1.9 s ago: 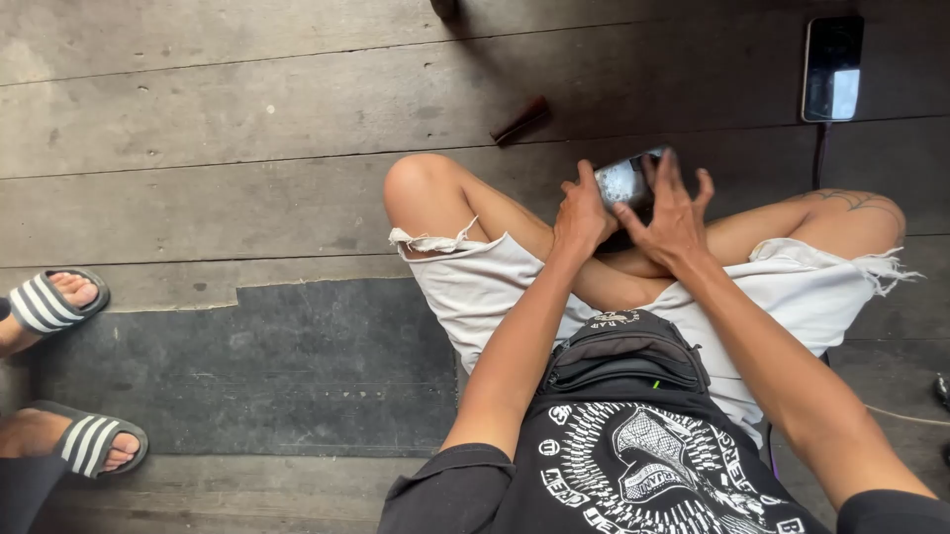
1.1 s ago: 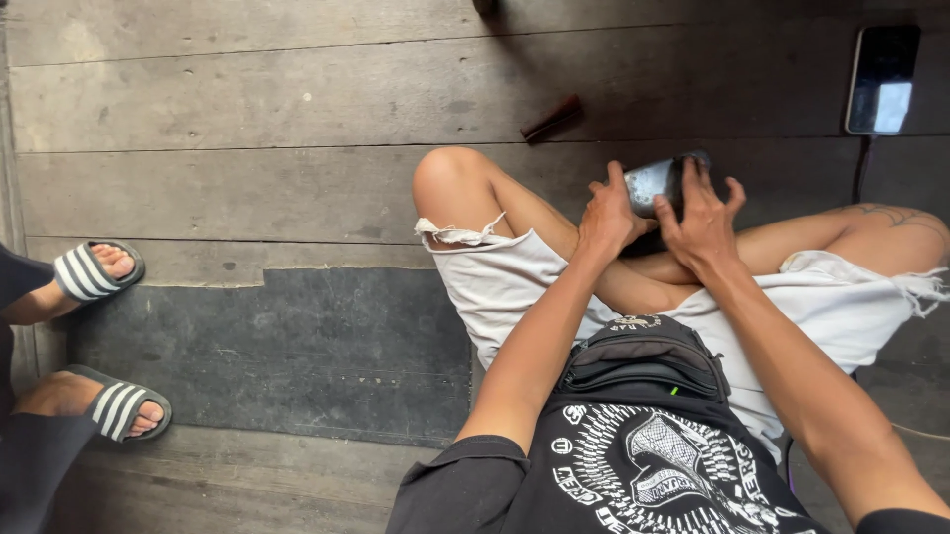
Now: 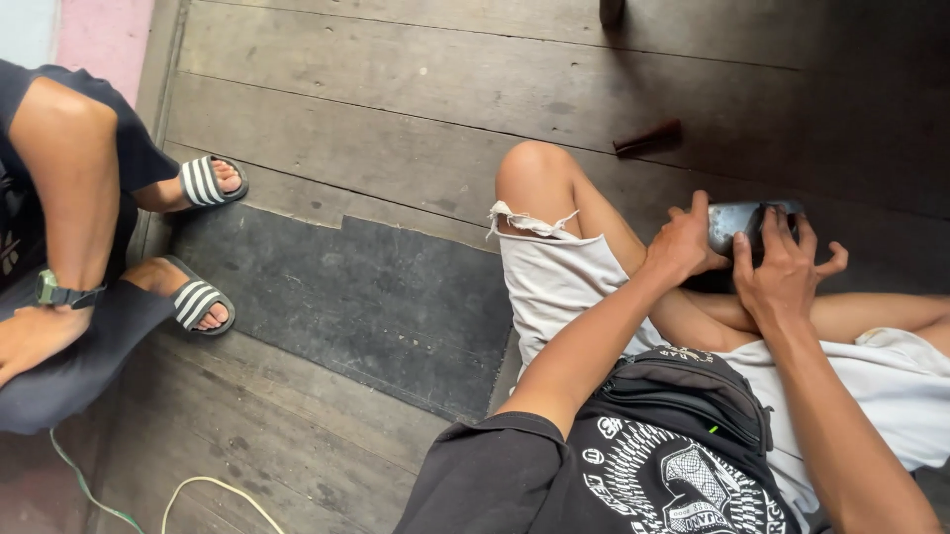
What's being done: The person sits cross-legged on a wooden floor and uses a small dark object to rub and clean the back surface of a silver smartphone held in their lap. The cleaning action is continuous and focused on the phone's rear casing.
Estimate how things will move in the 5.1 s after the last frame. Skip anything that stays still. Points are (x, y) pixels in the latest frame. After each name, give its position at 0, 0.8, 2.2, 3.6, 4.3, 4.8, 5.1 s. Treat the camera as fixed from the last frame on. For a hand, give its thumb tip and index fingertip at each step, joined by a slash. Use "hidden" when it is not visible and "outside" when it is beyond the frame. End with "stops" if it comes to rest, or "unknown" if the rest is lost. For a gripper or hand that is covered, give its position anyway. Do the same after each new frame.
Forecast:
silver smartphone: (750, 225) (762, 216) (767, 216) (761, 232) (761, 222) stops
small dark scrubbing pad: (763, 224) (782, 213) (790, 214) (790, 228) (787, 224) (779, 223) (775, 223)
left hand: (722, 264)/(698, 206) (730, 246)/(710, 195) (733, 247)/(719, 197) (721, 276)/(718, 198) (734, 262)/(719, 197) stops
right hand: (741, 235)/(769, 211) (746, 235)/(781, 208) (746, 237)/(784, 209) (765, 238)/(786, 216) (759, 229)/(791, 210) (738, 230)/(780, 209) (745, 230)/(778, 211)

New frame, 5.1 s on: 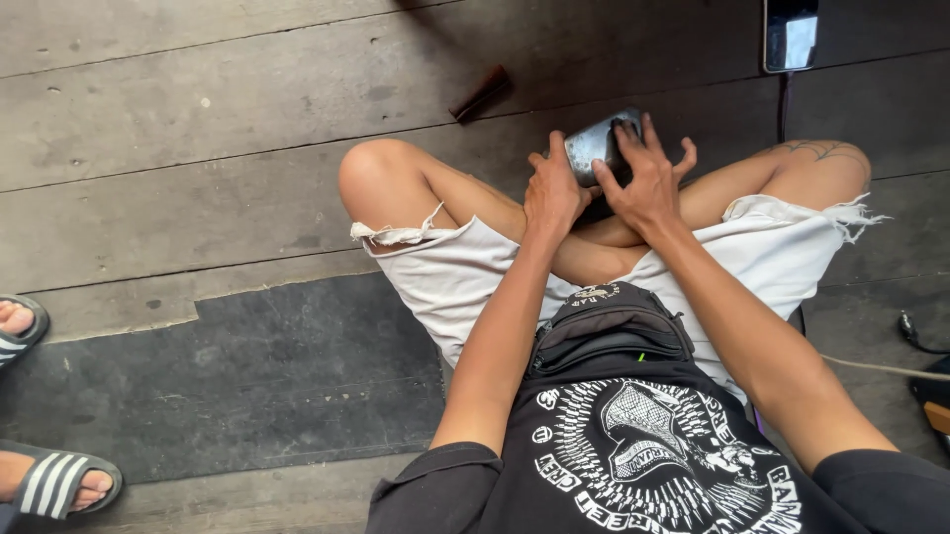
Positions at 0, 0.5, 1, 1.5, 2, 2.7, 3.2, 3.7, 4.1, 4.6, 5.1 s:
silver smartphone: (601, 147) (604, 148) (604, 143) (608, 144) (596, 149) (586, 141) (603, 149) (612, 136) (610, 128) (612, 139) (602, 140)
left hand: (595, 193)/(557, 137) (597, 194)/(559, 138) (580, 188)/(558, 133) (586, 187)/(562, 136) (590, 191)/(556, 137) (584, 183)/(549, 134) (580, 171)/(562, 142) (596, 182)/(568, 136) (594, 172)/(570, 130) (603, 191)/(569, 134) (591, 191)/(557, 135)
right hand: (595, 160)/(616, 129) (597, 153)/(621, 123) (589, 174)/(623, 132) (592, 159)/(624, 123) (595, 139)/(618, 123) (574, 146)/(617, 115) (593, 145)/(625, 128) (615, 145)/(625, 133) (599, 149)/(622, 113) (597, 161)/(619, 117) (592, 157)/(614, 117)

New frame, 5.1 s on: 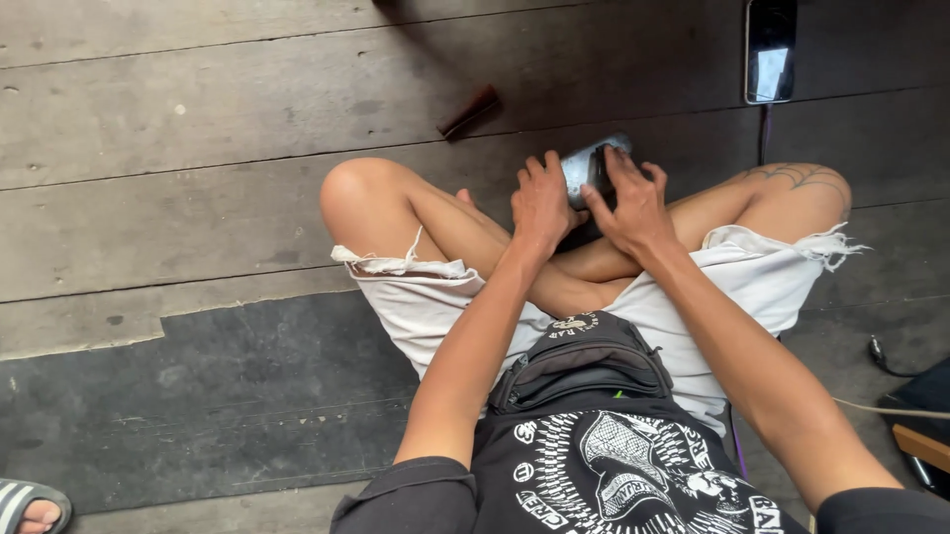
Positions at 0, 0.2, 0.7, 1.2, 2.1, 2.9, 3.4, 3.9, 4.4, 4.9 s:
small dark scrubbing pad: (601, 166) (602, 163) (607, 164) (609, 166) (597, 180) (604, 176) (612, 171) (618, 163) (619, 170) (654, 143)
right hand: (584, 188)/(607, 149) (576, 195)/(593, 158) (588, 185)/(603, 158) (595, 181)/(604, 157) (572, 207)/(587, 181) (598, 185)/(597, 174) (590, 188)/(606, 164) (593, 180)/(601, 172) (599, 166)/(607, 165) (618, 149)/(661, 132)

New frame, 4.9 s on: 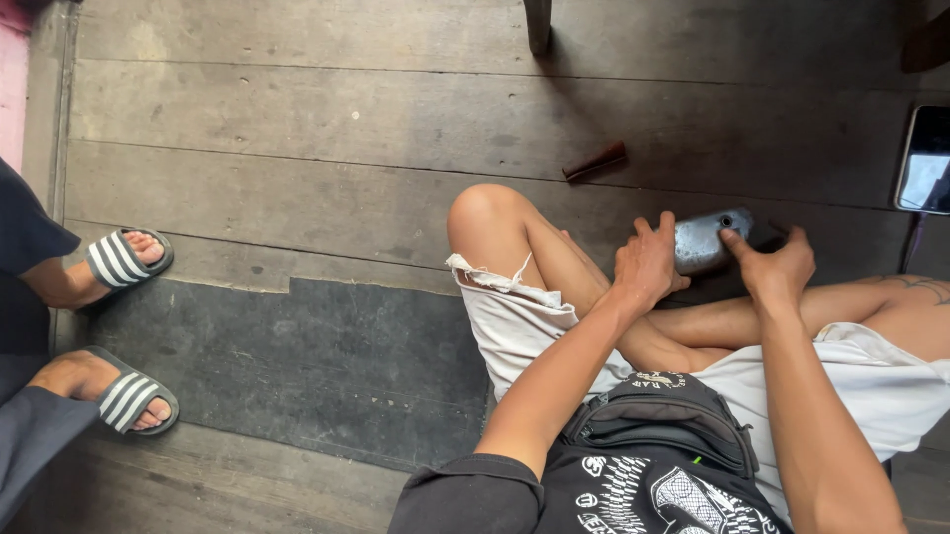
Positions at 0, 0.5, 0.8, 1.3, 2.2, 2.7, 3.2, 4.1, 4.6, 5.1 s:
small dark scrubbing pad: (767, 237) (744, 242) (735, 240) (736, 237) (723, 239) (733, 225) (724, 233) stops
left hand: (678, 282)/(664, 227) (677, 282)/(665, 229) (676, 281)/(663, 226) (679, 279)/(667, 226) (671, 273)/(665, 222) (673, 276)/(666, 224) (670, 275)/(662, 221) (658, 274)/(653, 222) (659, 283)/(652, 225) (671, 282)/(659, 233)
right hand: (727, 235)/(777, 229) (724, 235)/(741, 225) (723, 241)/(731, 227) (724, 253)/(733, 228) (697, 244)/(730, 226) (699, 228)/(745, 215) (690, 249)/(728, 226) (679, 256)/(718, 239) (680, 251)/(717, 235) (685, 261)/(723, 238)

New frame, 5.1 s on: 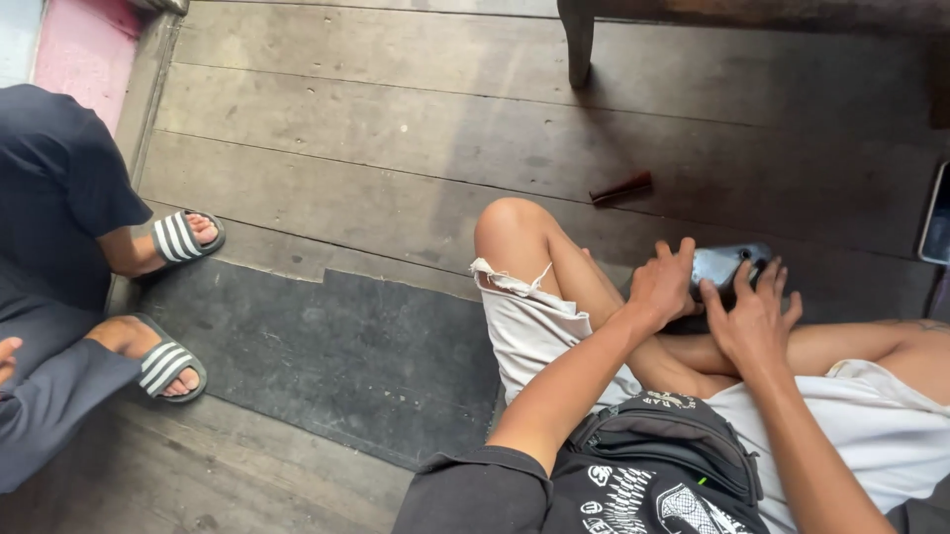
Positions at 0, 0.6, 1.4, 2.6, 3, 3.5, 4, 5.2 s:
silver smartphone: (726, 267) (726, 268) (709, 281) (740, 271) (737, 267) (732, 276) (732, 279) (724, 285)
small dark scrubbing pad: (741, 268) (743, 264) hidden (757, 275) (753, 275) (750, 281) (759, 283) hidden
left hand: (690, 306)/(682, 257) (687, 304)/(683, 252) (678, 286)/(648, 210) (701, 311)/(700, 255) (701, 307)/(697, 247) (702, 315)/(694, 254) (696, 316)/(695, 260) (694, 325)/(688, 259)
right hand: (706, 287)/(746, 270) (710, 276)/(751, 264) (709, 293)/(744, 276) (725, 278)/(762, 268) (723, 278)/(755, 268) (723, 278)/(752, 272) (730, 280)/(770, 276) (722, 284)/(765, 277)

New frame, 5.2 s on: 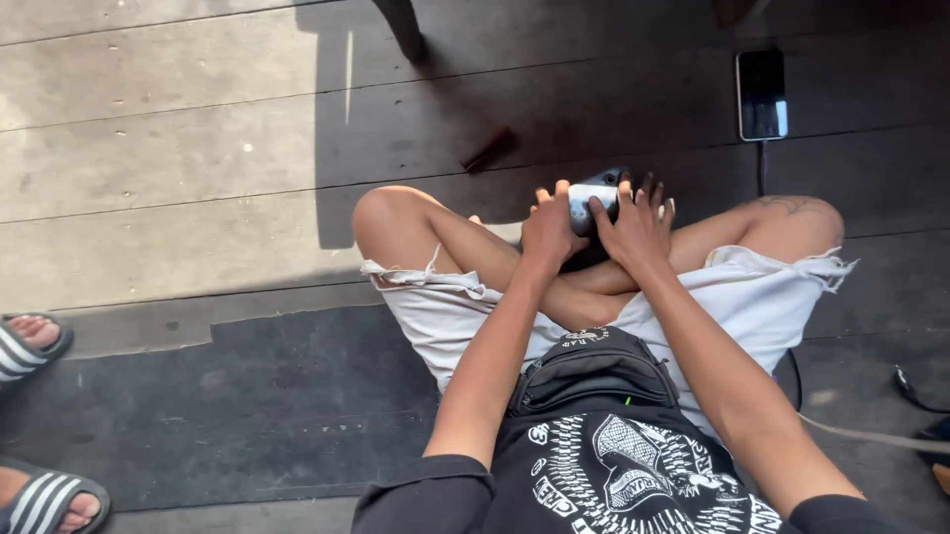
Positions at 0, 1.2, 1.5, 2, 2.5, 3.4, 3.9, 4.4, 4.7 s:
right hand: (592, 201)/(627, 180) (583, 203)/(616, 189) (583, 207)/(617, 188) (579, 210)/(609, 188) (568, 227)/(600, 201) (583, 232)/(594, 207) (585, 223)/(596, 201) (592, 213)/(607, 190) (584, 220)/(595, 194)

